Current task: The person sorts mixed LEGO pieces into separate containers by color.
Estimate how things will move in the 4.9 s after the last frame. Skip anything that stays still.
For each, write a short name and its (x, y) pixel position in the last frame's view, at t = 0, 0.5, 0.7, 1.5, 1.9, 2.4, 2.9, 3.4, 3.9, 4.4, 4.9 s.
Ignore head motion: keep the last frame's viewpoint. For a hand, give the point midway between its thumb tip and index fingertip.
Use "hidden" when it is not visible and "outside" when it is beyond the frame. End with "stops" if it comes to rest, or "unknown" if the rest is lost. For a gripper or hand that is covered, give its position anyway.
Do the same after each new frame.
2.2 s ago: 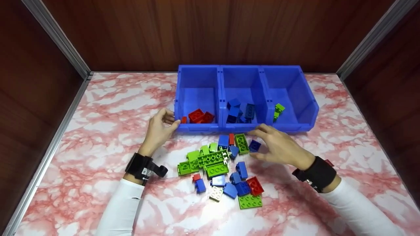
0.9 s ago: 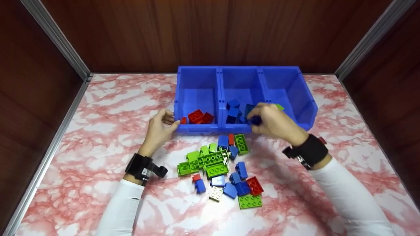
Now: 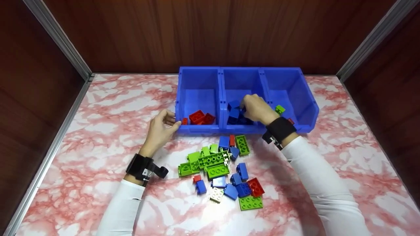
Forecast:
lime green plate: (242, 145) (242, 145) (242, 145) (242, 145) (243, 146) (248, 151) (260, 155) (261, 158) (270, 153) (293, 117) (285, 115)
right hand: (248, 111) (245, 109) (243, 107) (244, 146) (243, 147) (251, 153) (261, 158) (258, 162) (265, 158) (286, 120) (286, 118)

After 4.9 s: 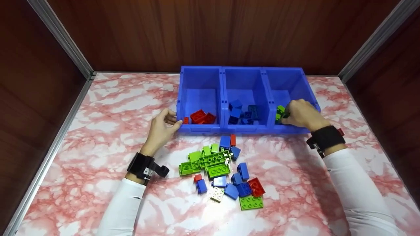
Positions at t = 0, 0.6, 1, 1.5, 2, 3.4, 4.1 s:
long blue brick: (243, 171) (243, 171) (243, 171) (243, 171) (243, 170) (252, 118) (247, 115)
right hand: (287, 118) (285, 117) (283, 113) (256, 154) (244, 172) (249, 120) (246, 115)

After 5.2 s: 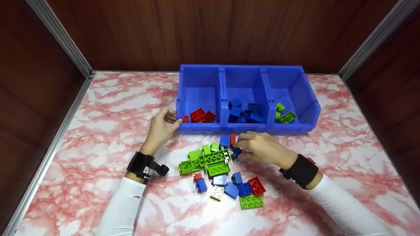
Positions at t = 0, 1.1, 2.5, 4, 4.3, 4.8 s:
small blue brick: (237, 151) (252, 157) (246, 115) (243, 110) stops
left hand: (183, 116) (183, 116) (182, 116) (182, 116) (181, 115) (216, 130)
right hand: (239, 150) (252, 159) (245, 113) (325, 100) (321, 104) (321, 104)

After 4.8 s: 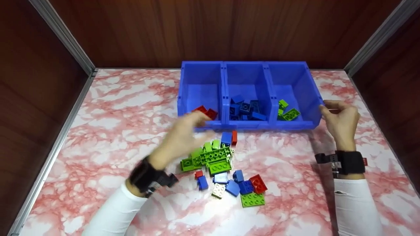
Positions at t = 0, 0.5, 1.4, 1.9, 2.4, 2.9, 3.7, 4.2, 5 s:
wide red brick: (258, 184) (260, 185) (243, 153) (233, 134) (203, 101) (215, 108) (213, 114) stops
left hand: (217, 127) (268, 181) (271, 191) (240, 137) (210, 103) (219, 109) (224, 116) (226, 153) (224, 154)
right hand: (326, 101) (326, 101) (325, 101) (325, 105) (322, 110) stops

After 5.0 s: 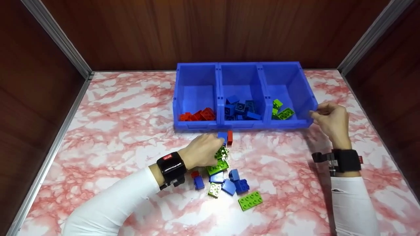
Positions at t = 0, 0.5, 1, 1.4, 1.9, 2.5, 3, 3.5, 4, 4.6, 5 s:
long lime green chassis piece: (220, 153) (233, 143) (270, 133) (299, 116) (301, 106) (296, 114) (287, 114) stops
lime green plate: (218, 168) (218, 168) (218, 168) (218, 168) (218, 168) (218, 168) (218, 168) (218, 168) (221, 164) (233, 152) (262, 145)
left hand: (219, 154) (236, 146) (272, 136) (298, 118) (301, 106) (300, 110) (283, 125) (253, 148) (227, 162) (238, 155) (270, 148)

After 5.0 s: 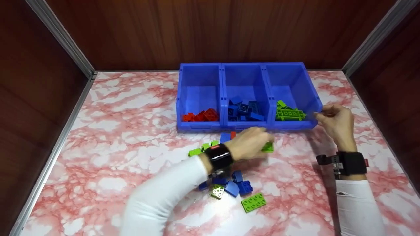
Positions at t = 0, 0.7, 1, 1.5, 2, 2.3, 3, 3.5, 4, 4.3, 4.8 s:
lime green plate: (266, 147) (301, 123) (302, 116) (301, 116) (291, 113) stops
square blue brick: (225, 138) (225, 138) (225, 138) (225, 138) (226, 139) (227, 139) (229, 141) (231, 137) (239, 126) (247, 116) hidden
left hand: (273, 149) (302, 120) (300, 113) (297, 112) (297, 112) (272, 121) (235, 140) (232, 139) (243, 127) (251, 113) (251, 109)

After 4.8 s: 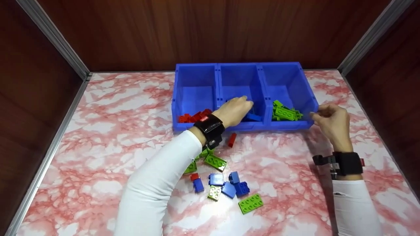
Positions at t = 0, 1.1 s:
left hand: (247, 109) (240, 134)

